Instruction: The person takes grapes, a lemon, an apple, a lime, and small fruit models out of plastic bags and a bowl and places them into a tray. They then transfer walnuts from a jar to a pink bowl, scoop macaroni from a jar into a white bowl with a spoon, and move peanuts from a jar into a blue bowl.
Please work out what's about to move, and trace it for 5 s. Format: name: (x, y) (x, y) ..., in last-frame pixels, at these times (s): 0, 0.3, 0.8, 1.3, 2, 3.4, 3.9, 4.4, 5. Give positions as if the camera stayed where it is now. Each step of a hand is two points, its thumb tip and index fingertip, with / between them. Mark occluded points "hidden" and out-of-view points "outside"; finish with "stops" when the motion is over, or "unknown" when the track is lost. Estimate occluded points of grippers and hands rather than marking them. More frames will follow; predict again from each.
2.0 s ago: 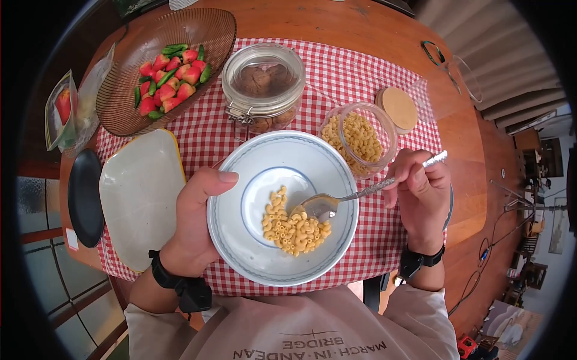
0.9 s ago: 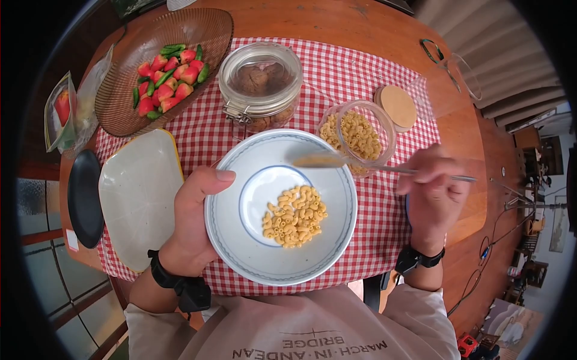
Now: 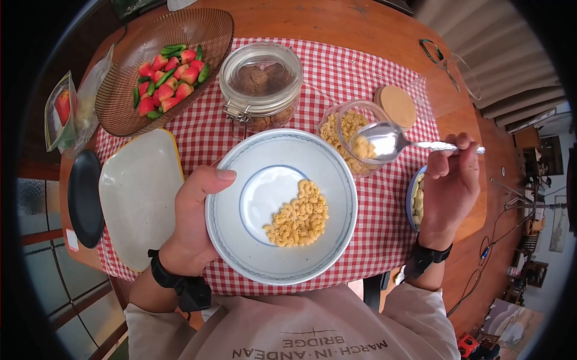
metal spoon: (418, 145) (436, 137) (357, 195) (414, 155) (360, 202) (353, 195) (371, 179) (448, 126) (359, 204)
right hand: (473, 147)/(457, 144) (496, 190)/(479, 175) (420, 165)/(399, 173) (473, 149)/(456, 150) (423, 188)/(400, 187) (420, 191)/(394, 187) (435, 147)/(413, 155) (496, 173)/(483, 156) (425, 194)/(398, 193)

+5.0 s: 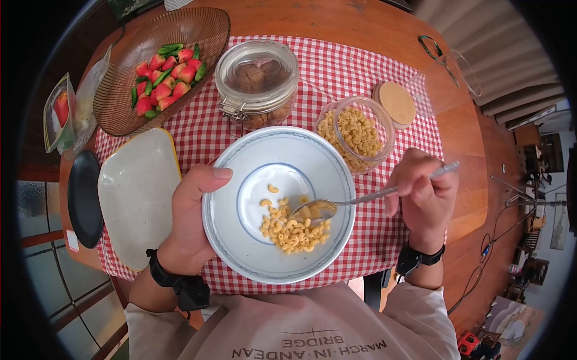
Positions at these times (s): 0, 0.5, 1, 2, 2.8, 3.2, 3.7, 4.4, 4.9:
metal spoon: (357, 201) (385, 173) (440, 138) (398, 161) (360, 206) (356, 194) (441, 129) (341, 208) (346, 211)
right hand: (424, 190)/(397, 189) (446, 142)/(427, 149) (497, 190)/(481, 168) (460, 144)/(440, 146) (424, 201)/(400, 197) (416, 147)/(395, 163) (493, 163)/(477, 149) (405, 188)/(377, 190) (399, 171)/(377, 178)

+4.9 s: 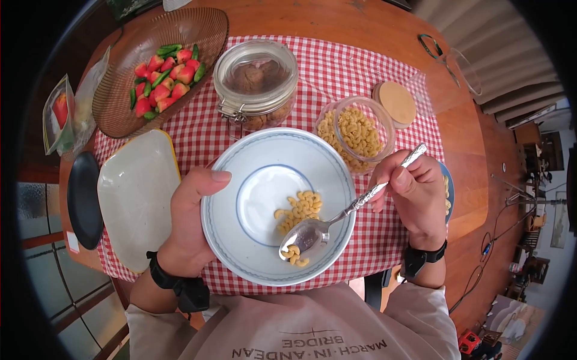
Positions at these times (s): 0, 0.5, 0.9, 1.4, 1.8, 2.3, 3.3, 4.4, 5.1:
metal spoon: (346, 212) (440, 132) (445, 135) (359, 206) (355, 195) (429, 128) (355, 195) (342, 207) (440, 121)
right hand: (400, 171)/(377, 178) (490, 152)/(475, 141) (496, 195)/(484, 173) (420, 190)/(396, 186) (414, 153)/(390, 163) (491, 161)/(473, 148) (418, 151)/(394, 158) (401, 171)/(379, 177) (494, 161)/(479, 143)

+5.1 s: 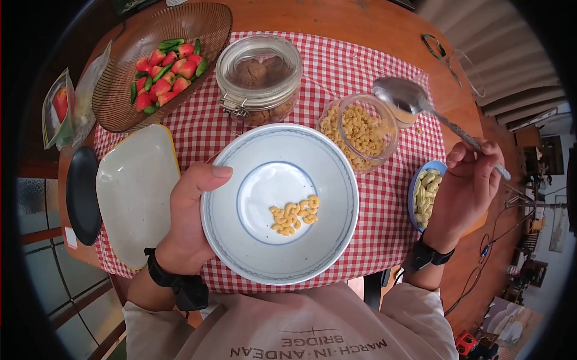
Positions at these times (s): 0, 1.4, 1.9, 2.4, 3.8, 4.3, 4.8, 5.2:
white bowl with blue rings: (279, 203) (280, 203) (277, 204) (254, 189) (265, 201) (265, 195) (271, 196) (274, 197)
metal spoon: (444, 121) (418, 154) (393, 171) (339, 186) (350, 199) (342, 193) (439, 114) (378, 150)
left hand: (219, 167)/(268, 159) (220, 166)/(270, 157) (217, 168)/(271, 158) (171, 159)/(238, 137) (199, 161)/(253, 153) (196, 155)/(254, 146) (206, 153)/(261, 148) (210, 153)/(263, 149)
right hand: (498, 162)/(483, 143) (476, 148)/(460, 144) (473, 196)/(445, 181) (424, 142)/(398, 154) (435, 202)/(402, 195) (402, 134)/(382, 151) (501, 124)/(478, 122) (458, 159)/(424, 155)

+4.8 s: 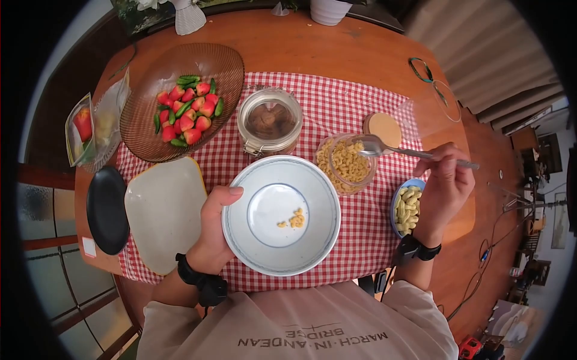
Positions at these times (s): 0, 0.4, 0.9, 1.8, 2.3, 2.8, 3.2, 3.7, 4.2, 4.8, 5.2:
white bowl with blue rings: (281, 215) (285, 216) (286, 211) (284, 218) (278, 215) (278, 212) (283, 215) (295, 217) (329, 234) (350, 232) (351, 228)
metal spoon: (404, 151) (348, 187) (335, 212) (368, 200) (354, 200) (325, 221) (378, 183) (380, 195) (357, 218) (375, 227) (379, 224)
left hand: (235, 185)/(272, 179) (238, 186)/(274, 180) (233, 182)/(271, 174) (241, 184)/(277, 179) (232, 178)/(275, 173) (225, 178)/(264, 172) (233, 181)/(271, 175) (250, 187)/(282, 180) (296, 203)/(310, 208) (332, 205)/(341, 207) (339, 172)/(331, 201)
right hand: (456, 155)/(437, 155) (402, 191)/(385, 186) (381, 170)/(366, 181) (439, 209)/(412, 197) (410, 199)/(388, 198) (375, 176)/(360, 189) (429, 157)/(413, 161) (439, 183)/(420, 177) (396, 187)/(383, 189) (381, 204)/(382, 182) (380, 201)/(389, 192)

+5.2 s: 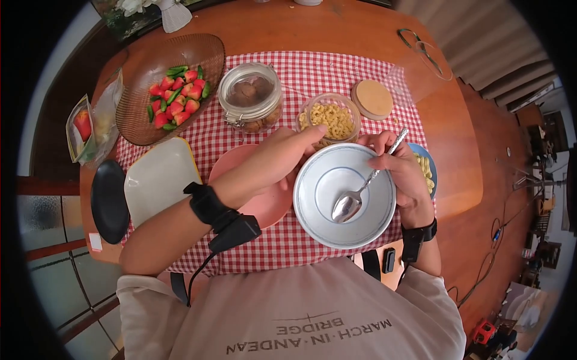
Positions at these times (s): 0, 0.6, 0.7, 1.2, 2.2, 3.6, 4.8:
metal spoon: (368, 182) (366, 166) (364, 162) (356, 161) stops
round wooden lid: (372, 99) (372, 99) (372, 99) (372, 97) (364, 70) (374, 128) (370, 128)
clear jar of macaroni: (329, 121) (329, 121) (329, 121) (329, 121) (336, 109) (328, 96) (315, 96)
left hand: (323, 134)/(320, 166) (318, 117)/(314, 137) (319, 131)/(312, 132) (309, 173)/(296, 160) (322, 123)/(329, 65) (320, 119)/(325, 76) (271, 53)/(285, 36)
right hand: (371, 163)/(379, 152) (367, 147)/(368, 124) (366, 139)/(365, 116) (381, 112)/(376, 75) (369, 51)/(364, 40) (401, 118)/(395, 112) (380, 154)/(355, 113)

